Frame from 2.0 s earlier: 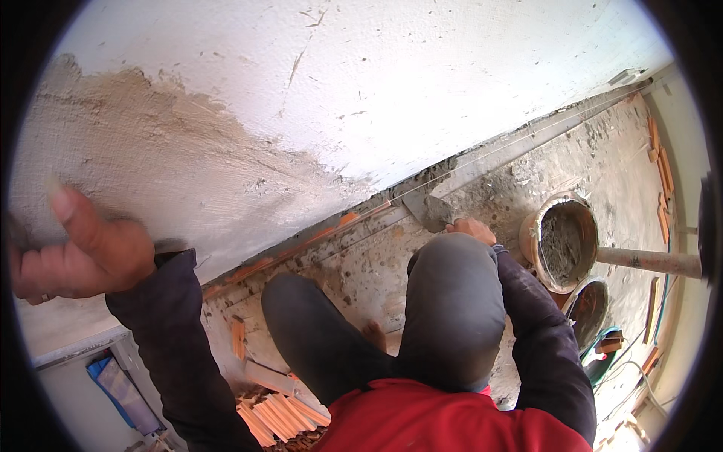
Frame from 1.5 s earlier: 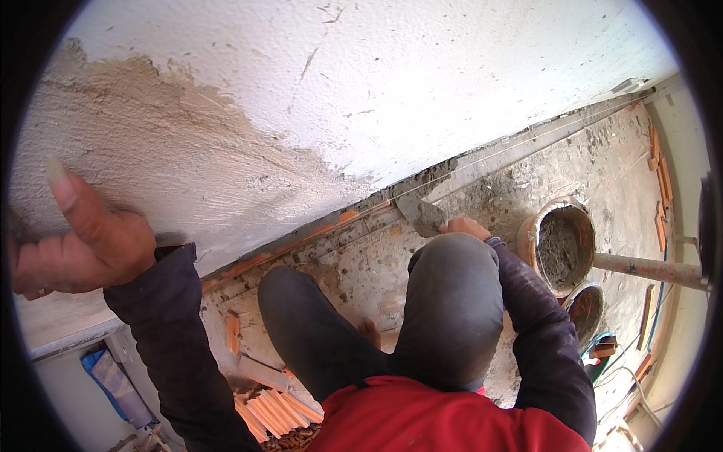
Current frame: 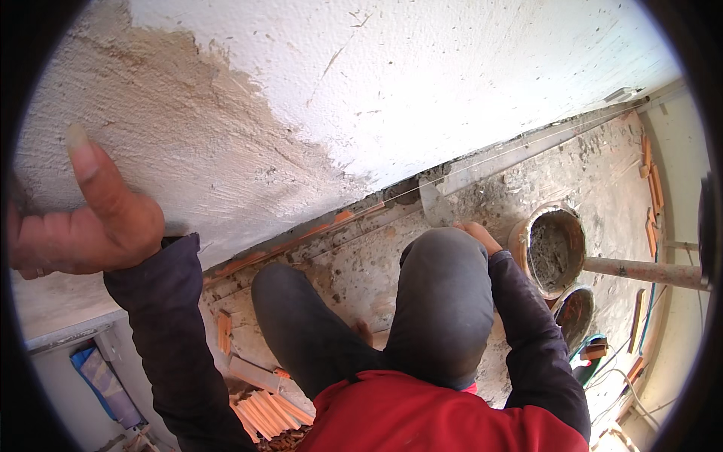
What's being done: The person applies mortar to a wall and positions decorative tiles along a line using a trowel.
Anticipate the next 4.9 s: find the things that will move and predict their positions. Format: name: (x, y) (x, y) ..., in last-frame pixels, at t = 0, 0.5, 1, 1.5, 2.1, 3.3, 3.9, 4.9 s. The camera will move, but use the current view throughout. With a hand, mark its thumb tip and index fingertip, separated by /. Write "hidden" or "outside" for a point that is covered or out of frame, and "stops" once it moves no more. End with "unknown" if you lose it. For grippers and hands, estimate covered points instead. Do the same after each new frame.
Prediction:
metal trowel with wooden handle: (437, 208) (454, 203) (450, 200) (424, 214) (409, 219) (434, 196) (443, 198) (473, 181)
right hand: (450, 227)/(455, 236) (466, 217)/(468, 232) (464, 221)/(465, 224) (438, 238)/(440, 239) (433, 239)/(436, 240) (451, 215)/(457, 210) (463, 219)/(471, 211) (490, 200)/(500, 197)

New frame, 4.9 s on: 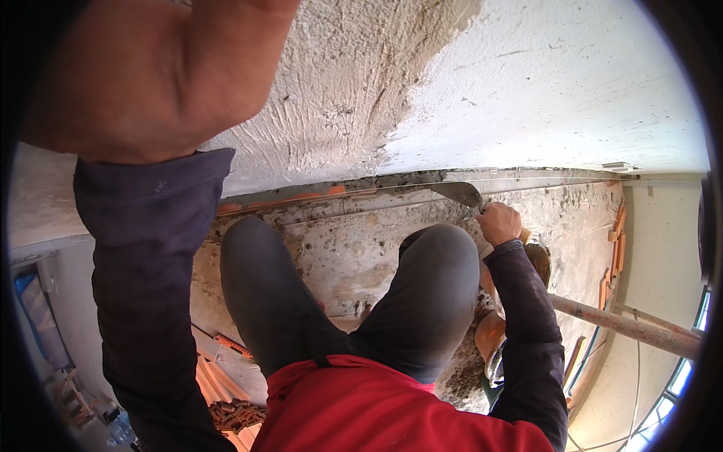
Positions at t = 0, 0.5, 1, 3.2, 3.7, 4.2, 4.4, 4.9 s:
metal trowel with wooden handle: (464, 194) (444, 204) (445, 206) (523, 294) (517, 297) (510, 287) (466, 267) (441, 200)
right hand: (476, 216)/(485, 216) (447, 224)/(457, 230) (448, 227)/(454, 236) (533, 305)/(533, 306) (523, 313)/(525, 314) (506, 323)/(507, 323) (469, 302)/(468, 307) (443, 224)/(440, 232)

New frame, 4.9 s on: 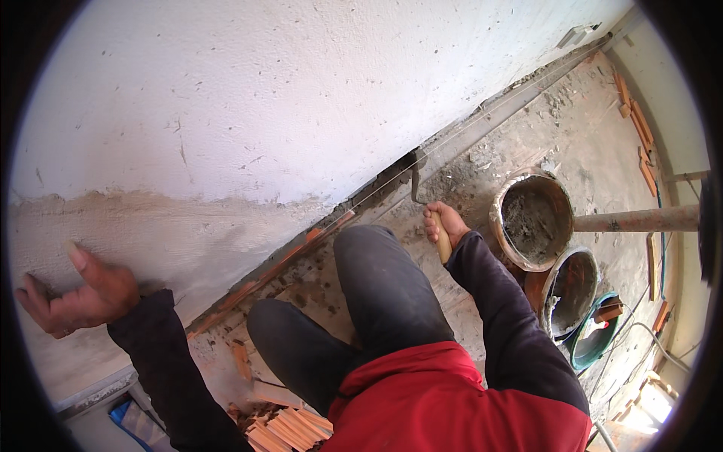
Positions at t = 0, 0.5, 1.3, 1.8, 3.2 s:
metal trowel with wooden handle: (416, 188) (425, 189) (432, 183) (403, 207) (435, 186)
right hand: (430, 209)/(431, 217) (427, 210)/(429, 222) (446, 202)/(450, 205) (422, 225)/(426, 229) (445, 209)/(449, 211)

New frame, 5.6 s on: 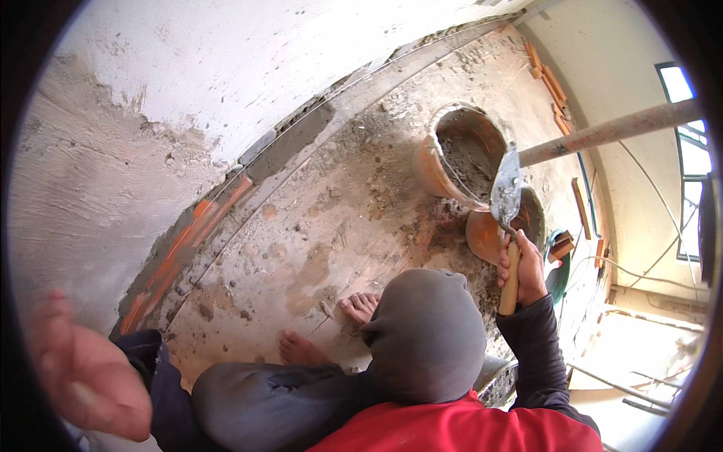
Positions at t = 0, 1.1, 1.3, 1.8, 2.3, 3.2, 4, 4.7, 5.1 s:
metal trowel with wooden handle: (506, 206) (532, 157) (520, 165) (478, 194) (494, 214) (494, 214) (494, 214) (530, 198) (561, 251)
long ribbed terracotta tile: (570, 248) (570, 248) (570, 248) (570, 248) (570, 248) (584, 272) (558, 165) (466, 112) (515, 183)
left hand: (108, 383)/(58, 338) (256, 358)/(272, 339) (275, 369)/(280, 363) (212, 359)/(211, 352) (236, 288)/(241, 270) (341, 168)/(325, 160) (528, 126)/(530, 147) (470, 59)/(477, 90) (516, 148)/(518, 177)
right hand: (520, 229)/(505, 242) (565, 192)/(562, 175) (554, 165)/(550, 154) (504, 221)/(498, 210) (571, 275)/(569, 275) (573, 283)/(586, 275) (573, 211)/(585, 190) (545, 241)/(541, 235) (564, 281)/(565, 285)

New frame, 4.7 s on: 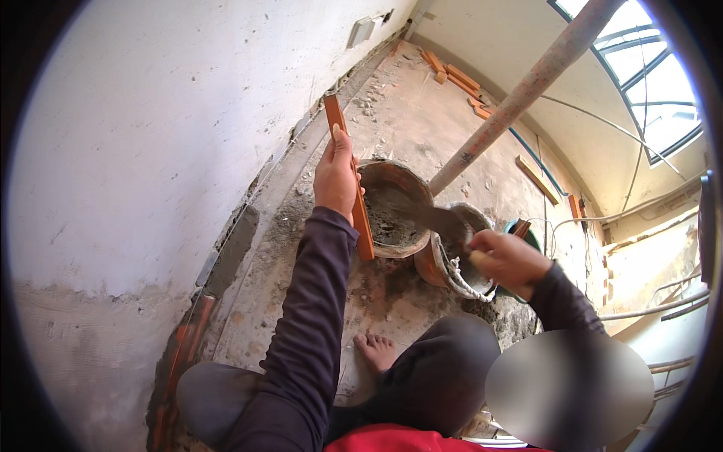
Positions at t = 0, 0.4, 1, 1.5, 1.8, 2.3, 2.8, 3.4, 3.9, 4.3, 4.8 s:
metal trowel with wooden handle: (448, 225) (515, 247) (480, 252) (473, 250) (473, 250) (462, 258) (477, 258) (514, 209) (504, 221) (511, 232) (526, 240)
long ribbed terracotta tile: (350, 181) (417, 224) (442, 267) (442, 268) (441, 267) (442, 269) (443, 261) (461, 232) (442, 243) (449, 250) (460, 255)
left hand: (331, 131)/(355, 153) (413, 188)/(431, 210) (437, 242)/(448, 257) (432, 245)/(446, 260) (432, 245)/(448, 260) (432, 241)/(449, 258) (431, 225)/(451, 242) (442, 179)/(480, 201) (426, 175)/(464, 201) (439, 191)/(469, 226) (456, 201)/(483, 235)
right hand: (479, 258)/(475, 252) (530, 273)/(534, 274) (491, 256)/(492, 258) (486, 270)/(484, 272) (483, 270)/(484, 274) (469, 276)/(475, 279) (495, 276)/(501, 290) (502, 262)/(509, 254) (518, 265)/(524, 256) (531, 277)/(533, 263) (548, 282)/(548, 270)

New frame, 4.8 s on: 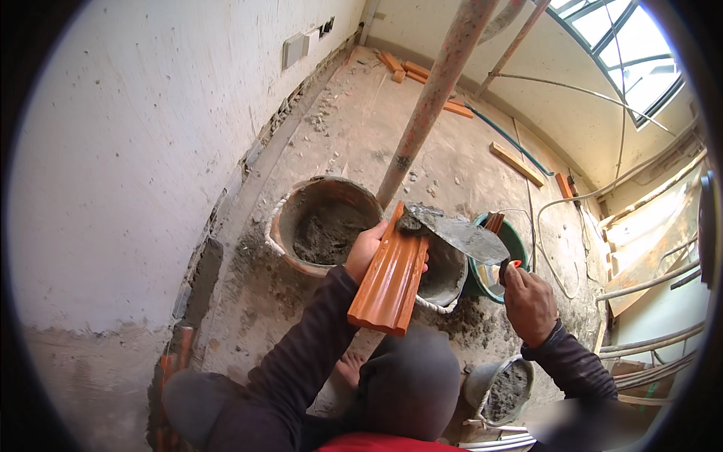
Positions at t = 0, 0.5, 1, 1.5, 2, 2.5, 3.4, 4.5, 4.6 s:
metal trowel with wooden handle: (477, 243) (492, 248) (505, 250) (453, 275) (470, 282) (432, 263) (412, 263) (437, 284) (438, 285)
long ribbed terracotta tile: (392, 271) (402, 264) (406, 254) (413, 254) (383, 241) (377, 264) (381, 269) (392, 243) (392, 244)
left hand: (386, 213)/(424, 244) (393, 210)/(424, 235) (394, 205)/(420, 215) (415, 212)/(423, 196) (366, 191)/(385, 186) (359, 223)/(384, 225) (367, 231)/(394, 234) (370, 188)/(403, 201) (369, 189)/(403, 202)
right hand: (510, 285)/(508, 272) (524, 286)/(523, 281) (510, 314)/(508, 309) (451, 317)/(453, 302) (483, 313)/(483, 303) (452, 269)/(454, 270) (422, 275)/(435, 286) (449, 300)/(450, 289) (450, 300)/(451, 289)

